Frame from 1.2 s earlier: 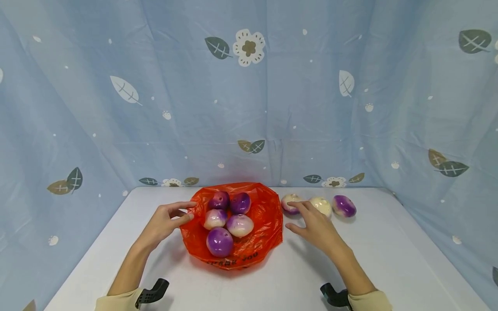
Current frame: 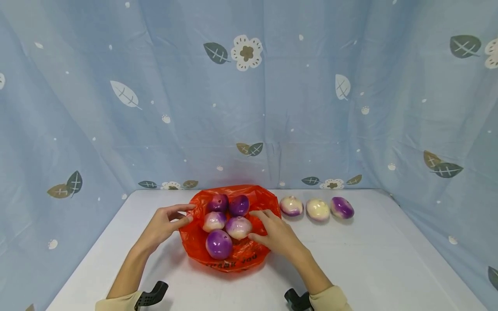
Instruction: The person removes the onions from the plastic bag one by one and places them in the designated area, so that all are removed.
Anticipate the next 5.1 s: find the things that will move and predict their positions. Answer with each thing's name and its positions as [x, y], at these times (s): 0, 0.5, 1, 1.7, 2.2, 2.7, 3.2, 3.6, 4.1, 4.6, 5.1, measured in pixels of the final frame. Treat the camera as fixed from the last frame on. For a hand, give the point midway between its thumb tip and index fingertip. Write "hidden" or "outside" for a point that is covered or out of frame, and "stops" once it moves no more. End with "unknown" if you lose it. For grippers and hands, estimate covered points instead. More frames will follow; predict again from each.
white and lilac onion: [238, 228] [238, 228] [238, 228] [238, 227] [239, 229] [242, 225] [251, 220] [258, 219] [268, 214] [284, 207] [295, 202]
right hand: [247, 227] [239, 231] [236, 231] [237, 230] [239, 231] [242, 229] [251, 223] [258, 221] [271, 217] [287, 211] [298, 205]

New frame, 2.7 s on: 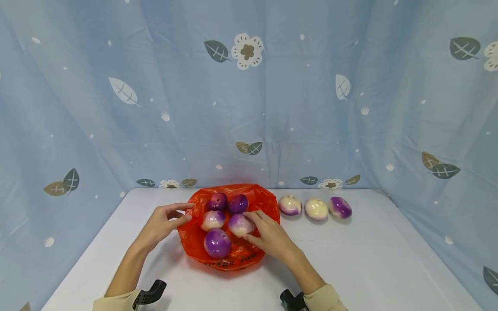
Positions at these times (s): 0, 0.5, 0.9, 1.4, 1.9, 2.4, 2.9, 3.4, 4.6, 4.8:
white and lilac onion: [241, 225] [250, 219] [257, 218] [267, 213] [283, 206] [294, 201] [315, 195] [333, 193] [359, 197] [362, 199]
right hand: [241, 228] [249, 222] [257, 221] [270, 217] [286, 211] [297, 205] [319, 197] [334, 195] [364, 198] [365, 200]

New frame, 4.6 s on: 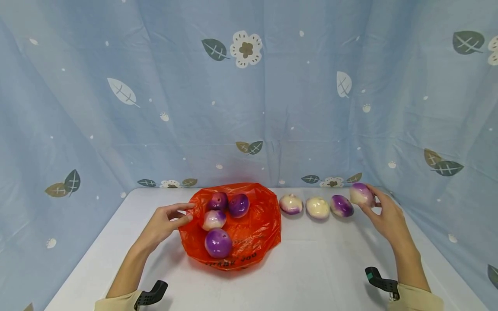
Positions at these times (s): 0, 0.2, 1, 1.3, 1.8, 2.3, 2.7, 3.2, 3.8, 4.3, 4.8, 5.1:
white and lilac onion: [361, 195] [363, 198] [364, 205] [363, 207] [362, 208] stops
right hand: [366, 197] [367, 199] [368, 207] [367, 209] [367, 210] [367, 211] [367, 211] [367, 208] [359, 200] [338, 201] [312, 208] [301, 213]

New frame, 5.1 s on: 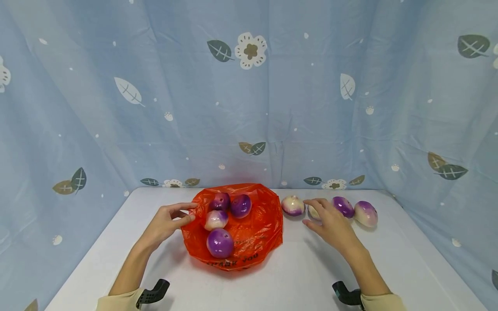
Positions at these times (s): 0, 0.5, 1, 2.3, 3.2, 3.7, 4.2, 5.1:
right hand: [303, 215] [284, 224] [261, 231] [219, 244] [214, 246] [214, 246] [215, 245] [222, 241]

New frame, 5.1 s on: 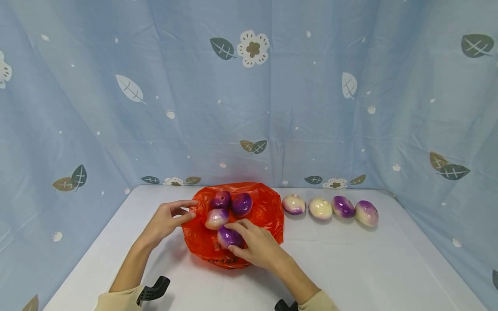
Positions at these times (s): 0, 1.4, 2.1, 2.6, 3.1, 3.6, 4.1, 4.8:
purple onion: [230, 238] [267, 222] [285, 221] [293, 221] [296, 223] [297, 224] stops
right hand: [223, 240] [263, 225] [281, 222] [290, 223] [293, 224] [294, 225] stops

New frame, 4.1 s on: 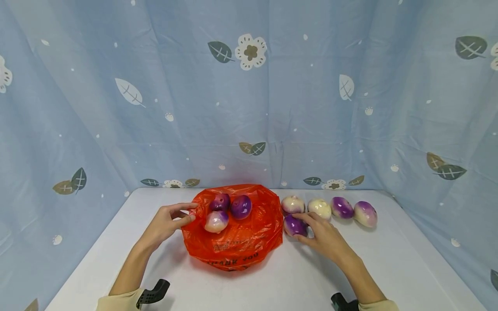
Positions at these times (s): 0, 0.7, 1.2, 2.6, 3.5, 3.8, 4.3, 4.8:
right hand: [294, 229] [295, 229] [294, 225] [253, 223] [243, 222] [240, 218] [235, 211] [234, 210]

